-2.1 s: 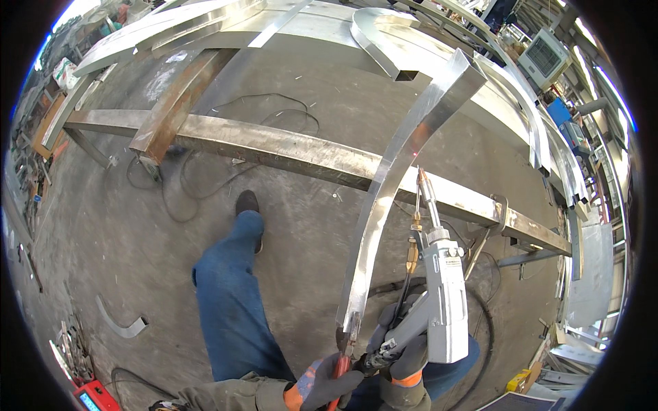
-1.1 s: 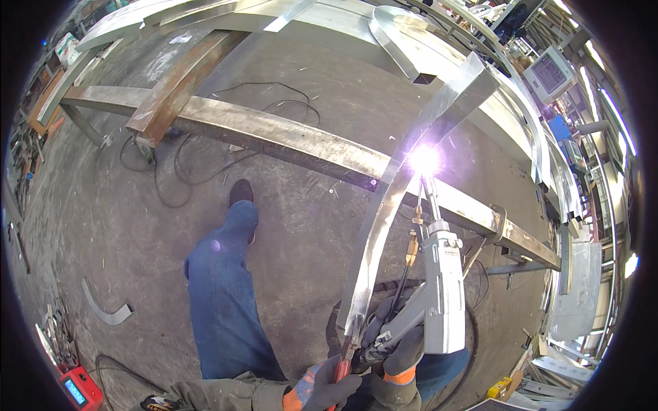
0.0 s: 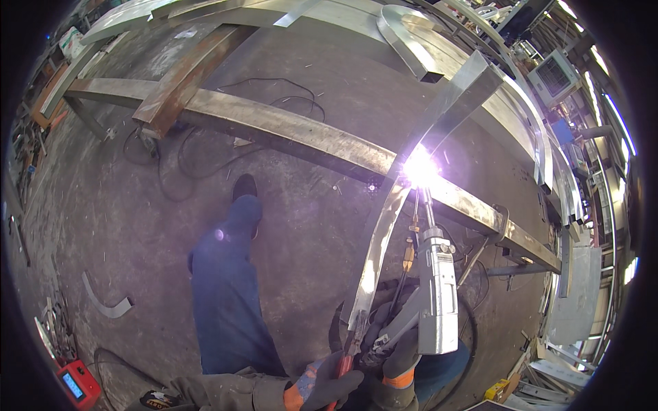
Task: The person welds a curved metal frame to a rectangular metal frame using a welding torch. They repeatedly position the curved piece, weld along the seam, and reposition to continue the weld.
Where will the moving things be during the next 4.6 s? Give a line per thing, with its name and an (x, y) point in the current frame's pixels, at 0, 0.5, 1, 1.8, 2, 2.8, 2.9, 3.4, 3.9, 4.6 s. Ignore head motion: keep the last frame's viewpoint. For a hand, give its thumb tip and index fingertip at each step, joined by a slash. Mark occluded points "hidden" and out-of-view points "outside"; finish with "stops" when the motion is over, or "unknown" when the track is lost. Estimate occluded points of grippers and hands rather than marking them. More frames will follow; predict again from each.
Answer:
silver laser welding gun: (435, 287) (432, 292) (430, 294) (435, 295) (435, 294) (431, 301) (430, 303) (426, 308) (421, 315) (414, 323)
left hand: (343, 358)/(358, 374) (359, 378)/(356, 376) (362, 372)/(344, 378) (360, 371)/(358, 368) (359, 367)/(360, 351) (353, 374)/(357, 363) (359, 374)/(361, 375) (358, 371)/(356, 373) (358, 372)/(355, 374) (359, 370)/(351, 374)
right hand: (416, 328)/(384, 307) (417, 332)/(385, 314) (416, 335)/(383, 324) (420, 338)/(385, 321) (419, 336)/(383, 318) (414, 343)/(384, 330) (413, 345)/(387, 330) (415, 348)/(386, 332) (411, 352)/(385, 333) (401, 361)/(387, 337)

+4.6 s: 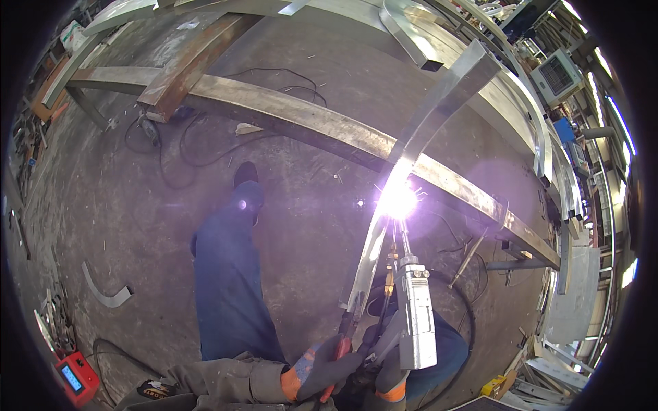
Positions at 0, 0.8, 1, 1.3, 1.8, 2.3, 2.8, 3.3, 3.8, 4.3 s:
curved square metal tube: (399, 169) (400, 161) (400, 160) (402, 160) (397, 161) (367, 153) (385, 242) (295, 107) (367, 178) (378, 170)
silver laser welding gun: (414, 309) (499, 212) (492, 173) (484, 166) (478, 162) stops
red-handled locking pliers: (344, 341) (343, 335) (340, 333) (338, 333) (358, 321) (375, 319) (455, 348) (396, 353) (336, 367) (345, 360)
left hand: (359, 356)/(350, 361) (355, 352)/(351, 355) (351, 353)/(344, 356) (349, 352)/(343, 355) (372, 327)/(367, 329) (344, 295)/(372, 266) (252, 250)/(236, 189) (288, 223)/(300, 217) (342, 233)/(355, 224) (358, 231)/(365, 231)
right hand: (401, 348)/(387, 324) (481, 228)/(471, 225) (480, 168)/(476, 182) (481, 154)/(482, 166) (342, 363)/(358, 335) (365, 333)/(380, 321) (465, 364)/(473, 360) (381, 368)/(383, 360) (324, 385)/(320, 376) (331, 376)/(333, 375)

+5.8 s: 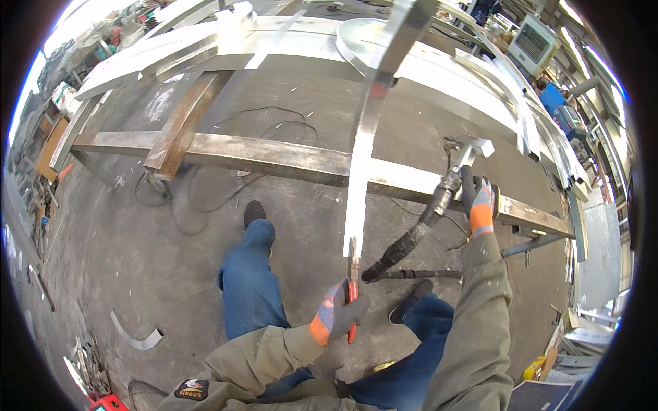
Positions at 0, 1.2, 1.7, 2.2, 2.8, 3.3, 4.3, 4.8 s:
curved square metal tube: (366, 125) (382, 139) (381, 140) (380, 136) (381, 135) (378, 131) (385, 131) (385, 129)
silver laser welding gun: (467, 159) (424, 271) (416, 262) (427, 269) (425, 279) (435, 285) (422, 268) (420, 268)
red-handled locking pliers: (353, 284) (358, 308) (360, 308) (359, 307) (360, 308) (361, 296) stops
left hand: (368, 299)/(361, 298) (367, 328)/(363, 324) (366, 330)/(367, 321) (366, 329)/(366, 325) (367, 327)/(367, 321) (369, 318)/(368, 307) (369, 314)/(367, 305) (372, 312)/(367, 308)
right hand: (465, 173)/(470, 181) (419, 327)/(385, 312) (425, 314)/(383, 311) (423, 322)/(390, 321) (422, 325)/(388, 316) (444, 332)/(405, 316) (431, 321)/(391, 330) (436, 317)/(393, 323)

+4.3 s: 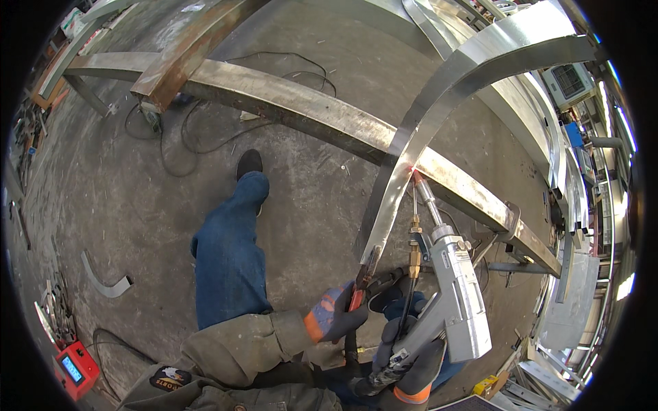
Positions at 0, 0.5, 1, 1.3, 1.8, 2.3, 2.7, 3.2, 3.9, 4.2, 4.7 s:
silver laser welding gun: (458, 290) (458, 290) (455, 293) (452, 298) (446, 305) (442, 315) (453, 332) (448, 321) (448, 321) (446, 324) (439, 331)
right hand: (443, 342)/(390, 336) (449, 338)/(395, 330) (444, 345)/(393, 336) (450, 341)/(397, 329) (446, 356)/(410, 324) (438, 357)/(401, 336) (449, 369)/(419, 343) (441, 365)/(418, 338) (443, 364)/(419, 335) (443, 364)/(412, 337) (437, 372)/(390, 363)

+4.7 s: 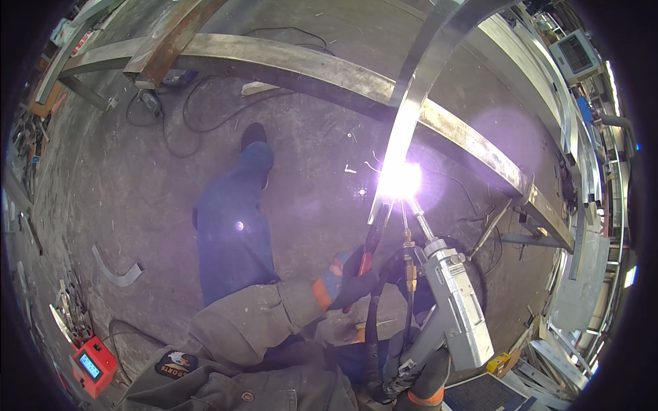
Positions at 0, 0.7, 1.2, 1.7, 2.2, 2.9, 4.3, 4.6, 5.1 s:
curved square metal tube: (425, 67) (417, 73) (416, 74) (416, 72) (416, 74) (416, 78) (429, 41) (487, 72) (487, 72)
silver laser welding gun: (454, 301) (448, 324) (446, 317) (448, 314) (445, 318) (435, 328) (404, 270) (406, 264) (408, 283)
red-handled locking pliers: (370, 247) (370, 245) (369, 245) (370, 245) (369, 246) (367, 248) (375, 232) (376, 247) (376, 247)
left hand: (375, 277)/(368, 275) (375, 276)/(371, 266) (376, 276)/(374, 266) (377, 276)/(374, 270) (380, 277)/(380, 269) (374, 275)/(375, 267) (392, 258)/(377, 257) outside (340, 334)/(339, 301)
right hand: (453, 346)/(403, 336) (447, 359)/(410, 337) (441, 357)/(414, 329) (437, 357)/(416, 330) (432, 359)/(413, 334) (429, 361)/(412, 338) (354, 289)/(351, 283) (350, 283)/(348, 286) (354, 301)/(354, 302)

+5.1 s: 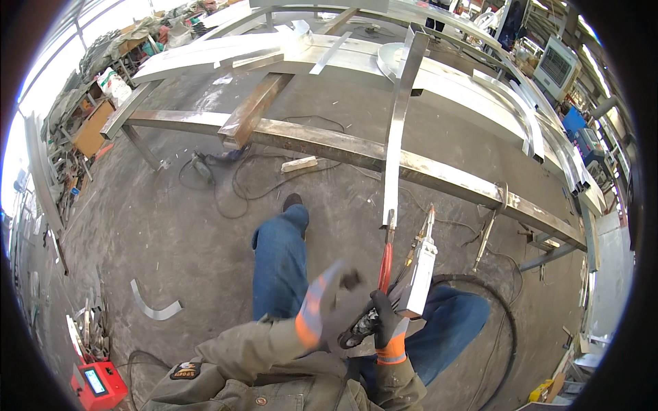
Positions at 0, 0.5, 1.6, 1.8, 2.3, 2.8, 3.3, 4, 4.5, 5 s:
curved square metal tube: (398, 121) (400, 119) (404, 110) (404, 109) (402, 107) (404, 107) (401, 107) (405, 109) (400, 110) (399, 114)
silver laser welding gun: (416, 277) (425, 288) (452, 229) (444, 217) (440, 215) (439, 220) (442, 224) (449, 232) (452, 236) (454, 241)
left hand: (365, 298)/(362, 274) (397, 267)/(391, 265) (391, 287)/(383, 269) (391, 287)/(383, 266) (391, 284)/(384, 266) (392, 290)/(385, 268) (392, 285)/(391, 264) (395, 290)/(385, 268) (393, 284)/(385, 267) (391, 283)/(385, 261)
right hand: (376, 296)/(377, 300) (410, 312)/(410, 304) (443, 254)/(423, 250) (433, 251)/(415, 239) (429, 246)/(411, 238) (431, 249)/(412, 243) (435, 252)/(415, 248) (444, 265)/(422, 261) (449, 268)/(425, 264) (453, 273)/(429, 270)

